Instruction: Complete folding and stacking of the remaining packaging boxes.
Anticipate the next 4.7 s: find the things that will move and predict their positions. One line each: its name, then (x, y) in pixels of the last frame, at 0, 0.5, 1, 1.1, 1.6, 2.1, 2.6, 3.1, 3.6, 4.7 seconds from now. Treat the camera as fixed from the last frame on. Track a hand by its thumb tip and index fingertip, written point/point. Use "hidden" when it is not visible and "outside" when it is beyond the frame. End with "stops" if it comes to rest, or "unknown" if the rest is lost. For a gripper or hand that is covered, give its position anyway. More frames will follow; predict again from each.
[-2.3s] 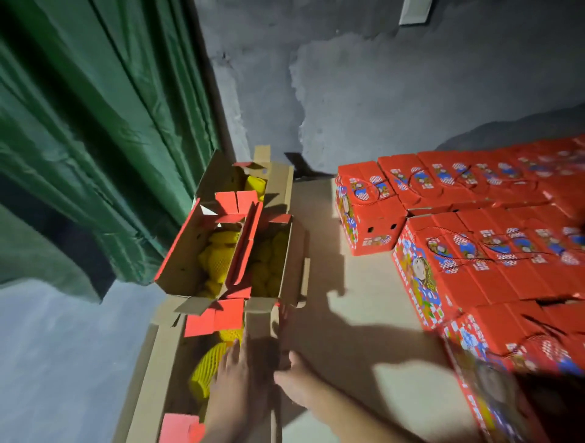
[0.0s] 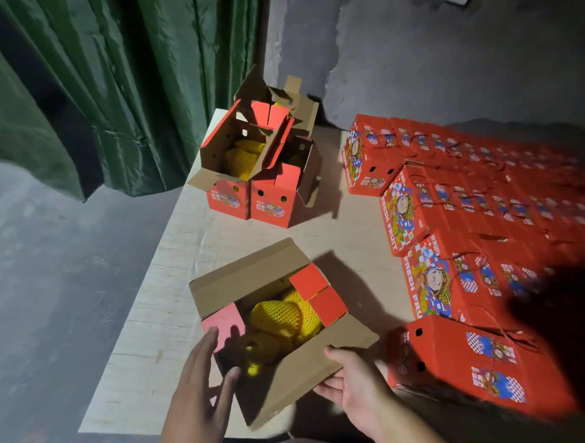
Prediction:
red cardboard fruit gift box: (277, 329) (284, 324) (292, 318) (291, 317) (289, 319) (285, 319) (284, 316) (286, 316) (286, 318) (294, 301)

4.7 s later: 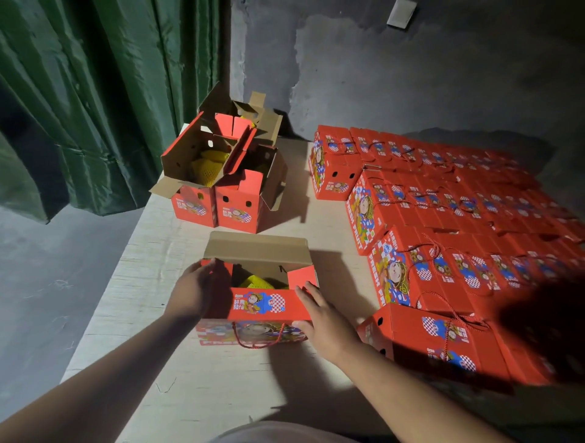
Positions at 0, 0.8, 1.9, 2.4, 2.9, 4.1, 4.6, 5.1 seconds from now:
left hand: (212, 274)/(218, 266) (210, 278)/(213, 256) (234, 286)/(233, 256) (238, 292)/(230, 260) (231, 291)/(217, 261) (228, 321)/(203, 278) (223, 325)/(196, 280) (229, 321)/(199, 274)
right hand: (294, 319)/(298, 285) (318, 264)/(319, 272) (289, 289)/(292, 260) (276, 311)/(294, 266) (281, 329)/(291, 277) (263, 250)/(258, 245) (256, 270)/(236, 269) (257, 255)/(239, 252)

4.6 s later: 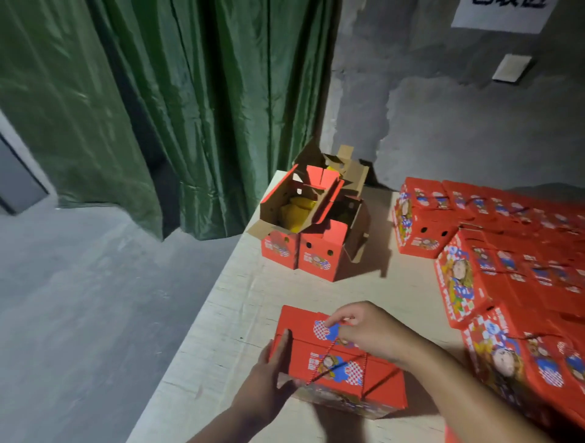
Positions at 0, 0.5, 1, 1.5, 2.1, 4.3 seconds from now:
red cardboard fruit gift box: (336, 360) (339, 360) (343, 354) (368, 334) hidden (437, 268)
left hand: (301, 380)/(281, 326) (307, 378)/(285, 321) (300, 356)/(270, 311) (377, 375)/(355, 311) unknown
right hand: (342, 331)/(323, 327) (346, 316)/(328, 310) (348, 306)/(331, 293) (380, 276)/(371, 264) unknown

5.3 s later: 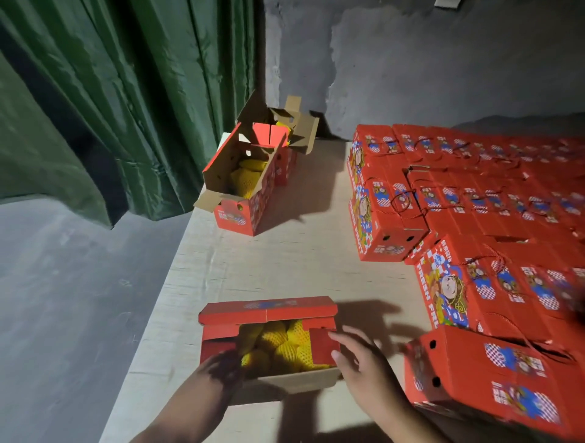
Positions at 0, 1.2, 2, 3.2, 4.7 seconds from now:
red cardboard fruit gift box: (271, 349) (271, 355) (308, 355) stops
left hand: (249, 384)/(247, 392) (206, 360)/(213, 313) (246, 361)/(249, 309) (257, 361)/(267, 329) (269, 413)/(275, 352)
right hand: (334, 354)/(326, 336) (334, 379)/(329, 341) (376, 390)/(369, 357) (370, 359)/(379, 331) (351, 393)/(349, 346)

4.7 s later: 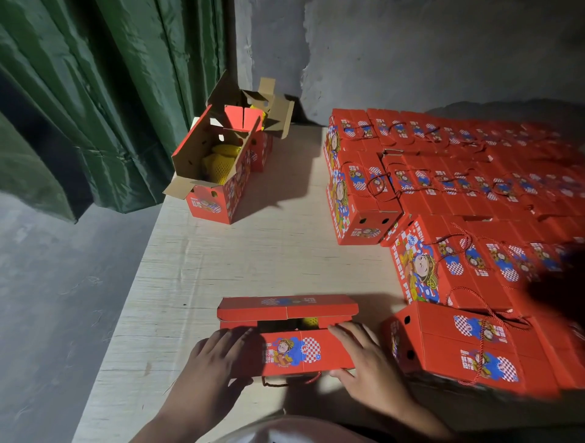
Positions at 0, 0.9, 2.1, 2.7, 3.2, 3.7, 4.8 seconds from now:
left hand: (250, 398)/(254, 338) (235, 337)/(225, 339) (224, 346)/(238, 307) (264, 338)/(240, 300) (268, 325)/(254, 284) (266, 326)/(252, 288) (239, 312)/(232, 288)
right hand: (331, 371)/(328, 327) (345, 332)/(353, 323) (348, 338)/(341, 303) (319, 338)/(336, 292) (313, 324)/(320, 285) (315, 322)/(319, 286) (326, 309)/(319, 287)

